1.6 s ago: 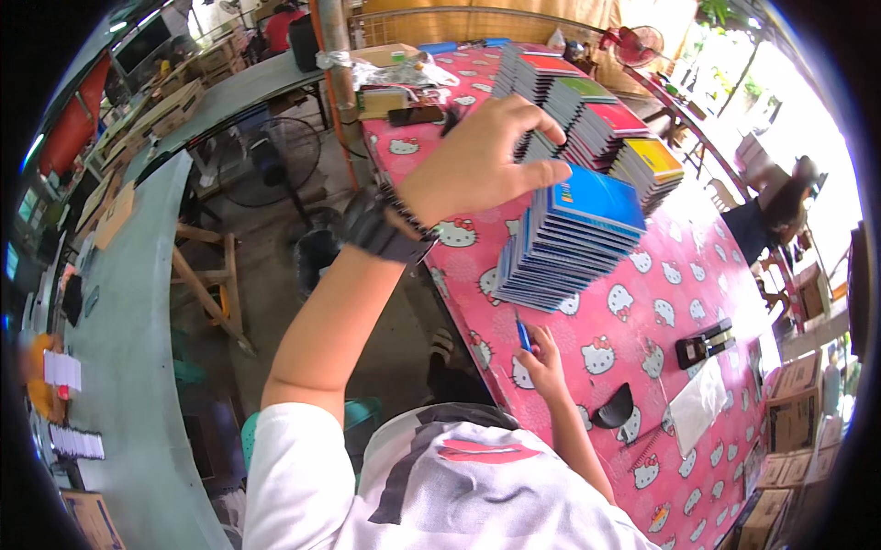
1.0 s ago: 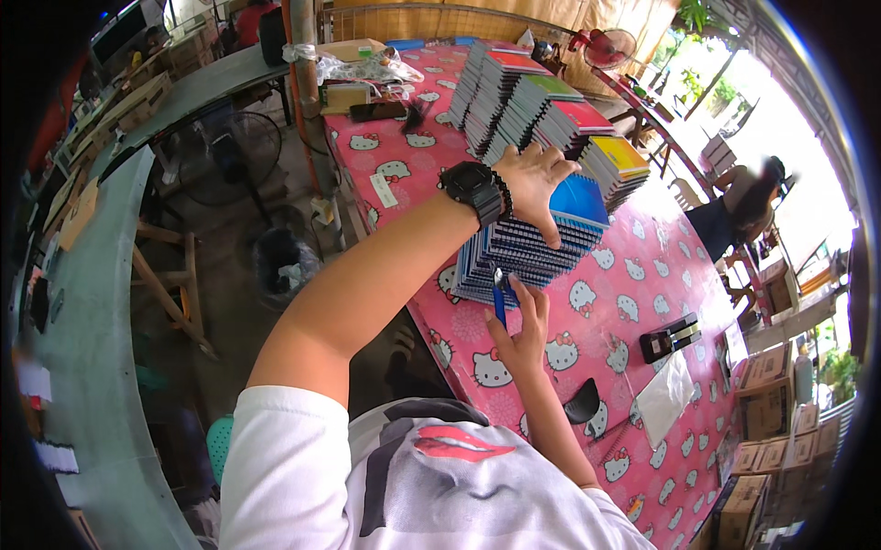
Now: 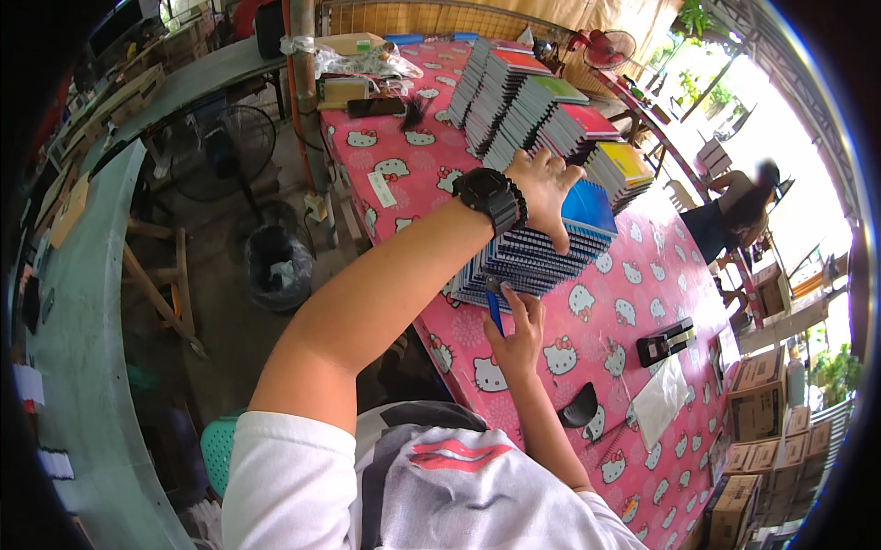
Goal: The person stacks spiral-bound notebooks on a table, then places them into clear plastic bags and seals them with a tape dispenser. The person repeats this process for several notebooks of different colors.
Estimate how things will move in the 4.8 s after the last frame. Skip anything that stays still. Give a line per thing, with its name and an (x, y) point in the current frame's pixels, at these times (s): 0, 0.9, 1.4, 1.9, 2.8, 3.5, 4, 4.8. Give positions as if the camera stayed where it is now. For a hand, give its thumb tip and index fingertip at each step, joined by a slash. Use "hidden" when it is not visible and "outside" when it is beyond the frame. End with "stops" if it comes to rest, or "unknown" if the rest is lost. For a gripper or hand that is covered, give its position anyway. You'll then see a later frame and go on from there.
right hand: (487, 319)/(507, 288) (492, 315)/(489, 299) (483, 318)/(507, 291) (493, 315)/(491, 302) (483, 328)/(504, 300) (481, 326)/(501, 300) stops

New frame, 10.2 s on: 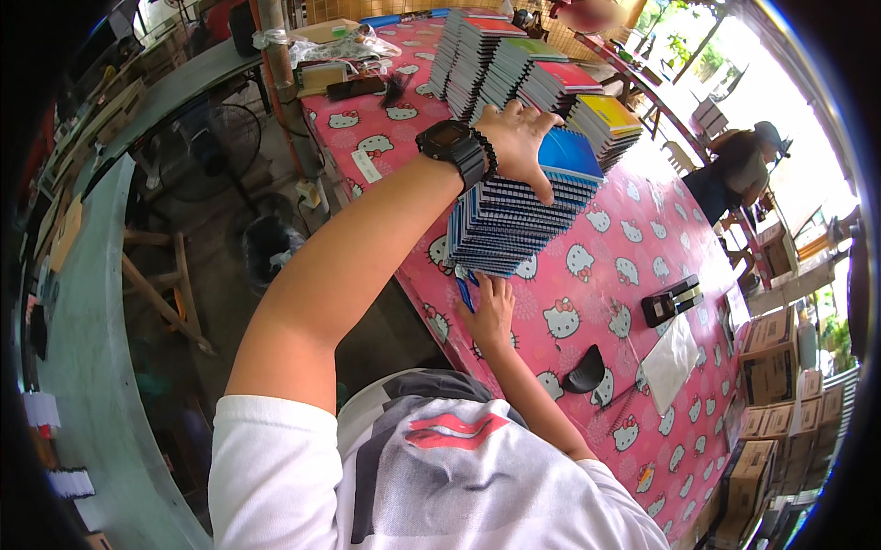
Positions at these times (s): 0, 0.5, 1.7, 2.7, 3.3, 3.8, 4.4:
blue-handled wire cutters: (465, 287) (468, 296) (460, 287) (457, 290) (454, 281) (452, 287) (477, 307)
right hand: (462, 303)/(480, 273) (461, 300)/(471, 284) (453, 301)/(475, 276) (451, 305)/(471, 281) (451, 291)/(459, 292) (448, 301)/(466, 284) (470, 325)/(489, 298)

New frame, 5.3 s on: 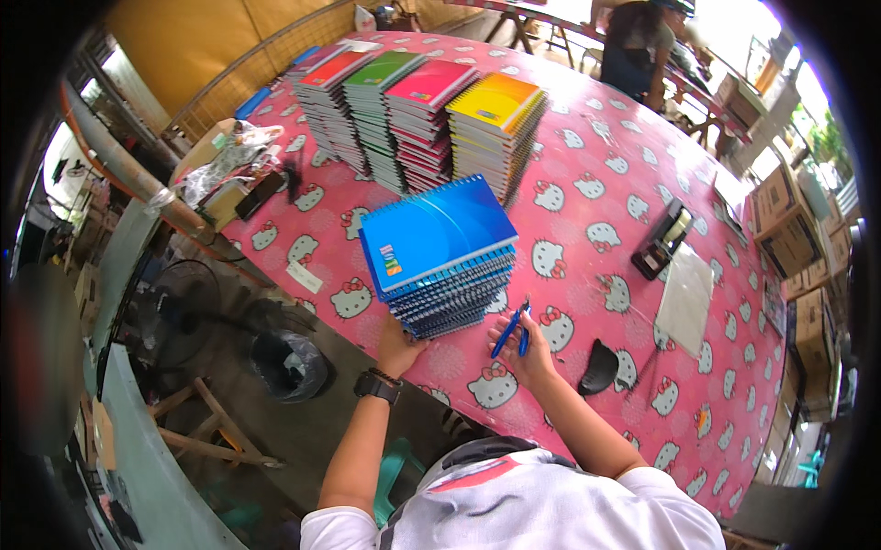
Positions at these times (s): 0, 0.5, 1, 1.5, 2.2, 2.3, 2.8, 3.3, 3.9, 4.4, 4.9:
stack of blue spiral notebooks: (440, 258) (433, 262) (438, 265) (483, 264) (555, 181) (559, 176) (563, 183) stops
blue-handled wire cutters: (513, 330) (497, 328) (495, 337) (520, 335) (576, 233) (577, 227) (648, 331) (582, 360) (402, 316) (258, 298) (316, 160)
black curved scoop: (599, 368) (599, 368) (599, 368) (599, 368) (599, 368) (599, 368) (599, 368) (573, 374) (389, 340) (238, 309) (299, 172)
small bundle of black wire offcuts: (651, 371) (651, 371) (651, 371) (651, 371) (651, 371) (651, 371) (651, 371) (651, 371) (488, 321) (306, 168) hidden
left hand: (426, 344)/(412, 310) (423, 346)/(412, 314) (422, 347)/(417, 325) (447, 350)/(439, 314) (531, 298)/(502, 253) (529, 299)/(503, 254) (550, 372)/(543, 344) (584, 359)/(568, 332) (392, 313)/(393, 303) (250, 298)/(250, 293) (302, 158)/(296, 160)
right hand: (526, 314)/(508, 316) (504, 312)/(491, 314) (508, 321)/(493, 321) (531, 319)/(521, 317) (578, 215)/(567, 216) (567, 207)/(558, 209) (635, 323)/(641, 319) (613, 364)/(628, 345) (481, 300)/(477, 290) (318, 174)/(326, 160) (428, 275)/(432, 269)

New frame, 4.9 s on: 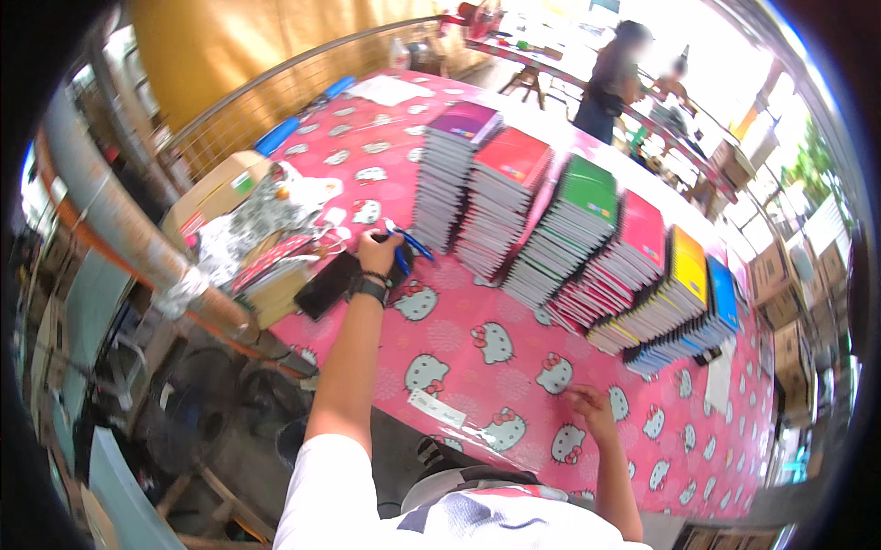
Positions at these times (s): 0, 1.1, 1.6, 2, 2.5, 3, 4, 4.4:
black tape dispenser: (708, 355) (712, 329) (689, 343) (690, 351) stops
bunch of clear plastic bags: (719, 381) (719, 381) (719, 381) (715, 365) hidden (759, 490) (472, 510) (565, 433)
left hand: (382, 238)/(365, 236) (524, 444)/(520, 437) (502, 457)/(499, 452) (472, 468)/(469, 464) (464, 492)/(463, 488) (421, 493)/(421, 487) (412, 501)/(431, 496) (526, 422)/(530, 423)
right hand: (566, 392)/(563, 383) (697, 344)/(708, 346) (680, 366)/(686, 356) (692, 357)/(692, 355) (775, 445)/(782, 438) unknown

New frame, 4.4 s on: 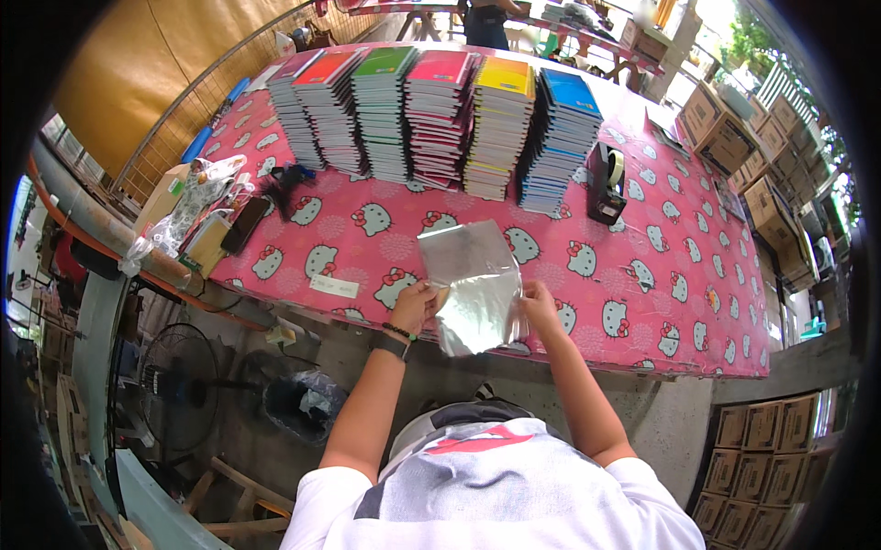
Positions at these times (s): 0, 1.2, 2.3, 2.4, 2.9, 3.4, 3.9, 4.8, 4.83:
bunch of clear plastic bags: (472, 286) (468, 264) (469, 257) (472, 258) (473, 258) (475, 269) (452, 256) stops
left hand: (433, 286)/(438, 287) (405, 255)/(401, 254) (418, 247)/(415, 254) (414, 247)/(415, 253) (430, 252)/(414, 246) (421, 263)/(419, 248) (391, 251)/(385, 234) (461, 242)/(462, 215) (458, 238)/(460, 215)
right hand: (528, 298)/(528, 278) (566, 260)/(577, 241) (424, 267)/(433, 257) (431, 265)/(435, 257) (441, 257)/(437, 255) (467, 258)/(464, 252) (448, 276)/(452, 250) (511, 240)/(490, 238) (509, 237)/(484, 234)

